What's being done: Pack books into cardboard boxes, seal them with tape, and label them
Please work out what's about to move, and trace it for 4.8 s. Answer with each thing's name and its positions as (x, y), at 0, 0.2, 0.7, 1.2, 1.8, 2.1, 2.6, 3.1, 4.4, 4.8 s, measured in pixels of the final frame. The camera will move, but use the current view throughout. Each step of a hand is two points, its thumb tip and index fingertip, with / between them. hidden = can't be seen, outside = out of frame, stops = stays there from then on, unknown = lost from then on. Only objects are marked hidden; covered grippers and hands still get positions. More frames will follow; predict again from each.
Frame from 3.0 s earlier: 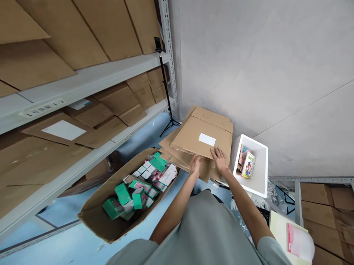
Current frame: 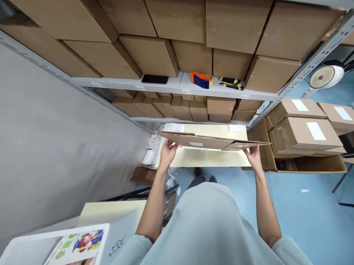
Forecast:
brown cardboard box with white label: (210, 142) (207, 139) (198, 130) (196, 131) (203, 117) (201, 116) (199, 117) (202, 122) stops
left hand: (178, 143)/(175, 138) (177, 141)/(174, 135) (169, 137)/(170, 129) (158, 123)/(170, 129) (170, 120)/(167, 128) (171, 118)/(171, 126) (179, 123)/(180, 121) (188, 116)/(185, 114) (185, 123)/(182, 123) (186, 123)/(182, 122)
right hand: (243, 148)/(248, 140) (239, 145)/(246, 139) (226, 143)/(235, 136) (239, 135)/(237, 135) (236, 125)/(238, 131) (232, 122)/(234, 127) (222, 123)/(225, 127) (226, 117)/(228, 124) (224, 125)/(227, 124) (223, 125)/(227, 122)

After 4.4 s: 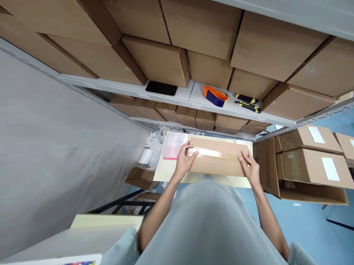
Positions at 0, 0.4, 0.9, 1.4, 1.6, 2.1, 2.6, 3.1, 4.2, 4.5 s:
orange and blue tape dispenser: (216, 96) (216, 96) (216, 96) (216, 96) (216, 96) (216, 96) (212, 96) (218, 121) (209, 168) (211, 172)
left hand: (197, 151)/(193, 148) (197, 151)/(193, 148) (197, 153)/(192, 149) (197, 154)/(193, 148) (195, 154)/(192, 148) (196, 134)/(199, 130) (203, 125)/(205, 120) (210, 140)/(209, 136) (179, 178)/(183, 165) (182, 185)/(185, 184)
right hand: (240, 158)/(241, 152) (238, 157)/(241, 150) (239, 162)/(241, 152) (239, 160)/(241, 151) (239, 160)/(240, 151) (226, 124)/(227, 115) (215, 104)/(215, 100) (213, 142)/(212, 135) (211, 180)/(216, 182) (213, 183)/(218, 186)

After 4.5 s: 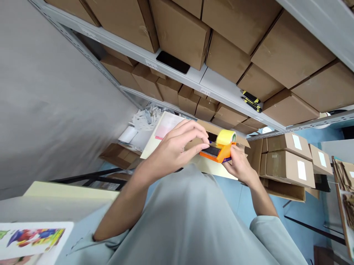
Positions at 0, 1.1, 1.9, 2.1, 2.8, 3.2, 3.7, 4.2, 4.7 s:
brown cardboard box with white label: (210, 138) (210, 138) (208, 136) (208, 135) (210, 138) (213, 138) (215, 141) (219, 143) (214, 145)
orange and blue tape dispenser: (220, 148) (230, 150) (221, 140) (220, 140) (221, 139) (222, 140) (222, 140) (225, 143) (257, 160)
left hand: (210, 144)/(207, 146) (177, 127)/(176, 133) (185, 123)/(184, 130) (185, 122)/(184, 129) (187, 125)/(183, 131) (185, 125)/(182, 131) (192, 133)/(188, 134) (198, 132)/(194, 131) (196, 133)/(193, 131)
right hand: (220, 157)/(224, 160) (228, 157)/(239, 160) (221, 143)/(230, 151) (220, 142)/(229, 151) (220, 143)/(230, 152) (221, 143)/(228, 152) (219, 143)/(228, 152) (221, 146)/(229, 153) (260, 148)/(268, 159)

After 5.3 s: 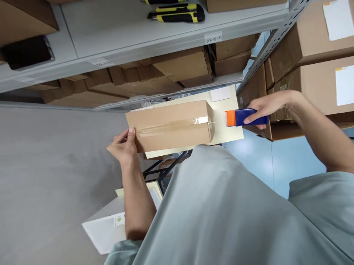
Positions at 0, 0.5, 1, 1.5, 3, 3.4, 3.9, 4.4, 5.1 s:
brown cardboard box with white label: (170, 127) (171, 127) (169, 130) (140, 145) (163, 129) (165, 130) (162, 128) (165, 129) (141, 121)
orange and blue tape dispenser: (246, 118) (226, 117) (231, 109) (119, 24) (87, 9) stops
left hand: (134, 130)/(129, 128) (134, 131)/(130, 129) (133, 124)/(126, 113) (103, 84)/(82, 44) (143, 131)/(135, 129) (132, 129)/(125, 121) (147, 126)/(124, 113) (127, 130)/(139, 123) (74, 152)/(109, 133)
right hand: (242, 115)/(259, 114) (227, 126)/(231, 124) (227, 118)/(234, 115) (112, 53)/(121, 35) (193, 123)/(204, 108) (195, 125)/(208, 107) (180, 120)/(192, 99) (185, 120)/(194, 110) (194, 131)/(201, 114)

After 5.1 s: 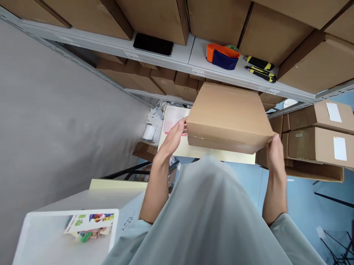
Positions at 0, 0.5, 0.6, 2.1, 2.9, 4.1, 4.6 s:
brown cardboard box with white label: (230, 119) (216, 131) (215, 132) (218, 130) (221, 127) (219, 129) (219, 129)
pink and white book: (175, 120) (175, 120) (175, 120) (175, 120) (175, 120) (172, 120) (146, 93)
right hand: (273, 137)/(265, 130) (233, 153)/(237, 149) (237, 145)/(239, 143) (253, 137)/(244, 138) (249, 127)/(254, 127) (177, 119)/(177, 119) (139, 112)/(133, 112)

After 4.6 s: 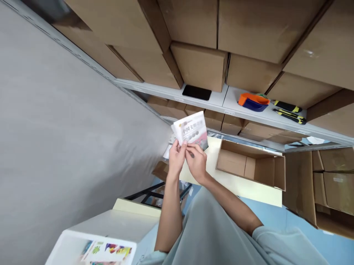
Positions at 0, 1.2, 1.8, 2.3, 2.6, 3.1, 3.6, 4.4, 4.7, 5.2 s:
pink and white book: (191, 132) (289, 162) (254, 162) (237, 164) (233, 165) (240, 166) (249, 168) stops
left hand: (187, 141)/(188, 142) (263, 153)/(257, 149) (246, 165)/(246, 169) (247, 172)/(244, 174) (247, 173)/(245, 176) (247, 174)/(248, 173) (221, 163)/(218, 159) (222, 166)/(222, 160) (227, 166)/(228, 162) (236, 167)/(230, 158)
right hand: (185, 150)/(180, 149) (294, 172)/(282, 162) (269, 160)/(259, 154) (249, 163)/(243, 162) (242, 164)/(240, 163) (251, 168)/(250, 162) (284, 180)/(283, 178) (286, 151)/(282, 152) (283, 149)/(282, 151) (280, 152)/(282, 154)

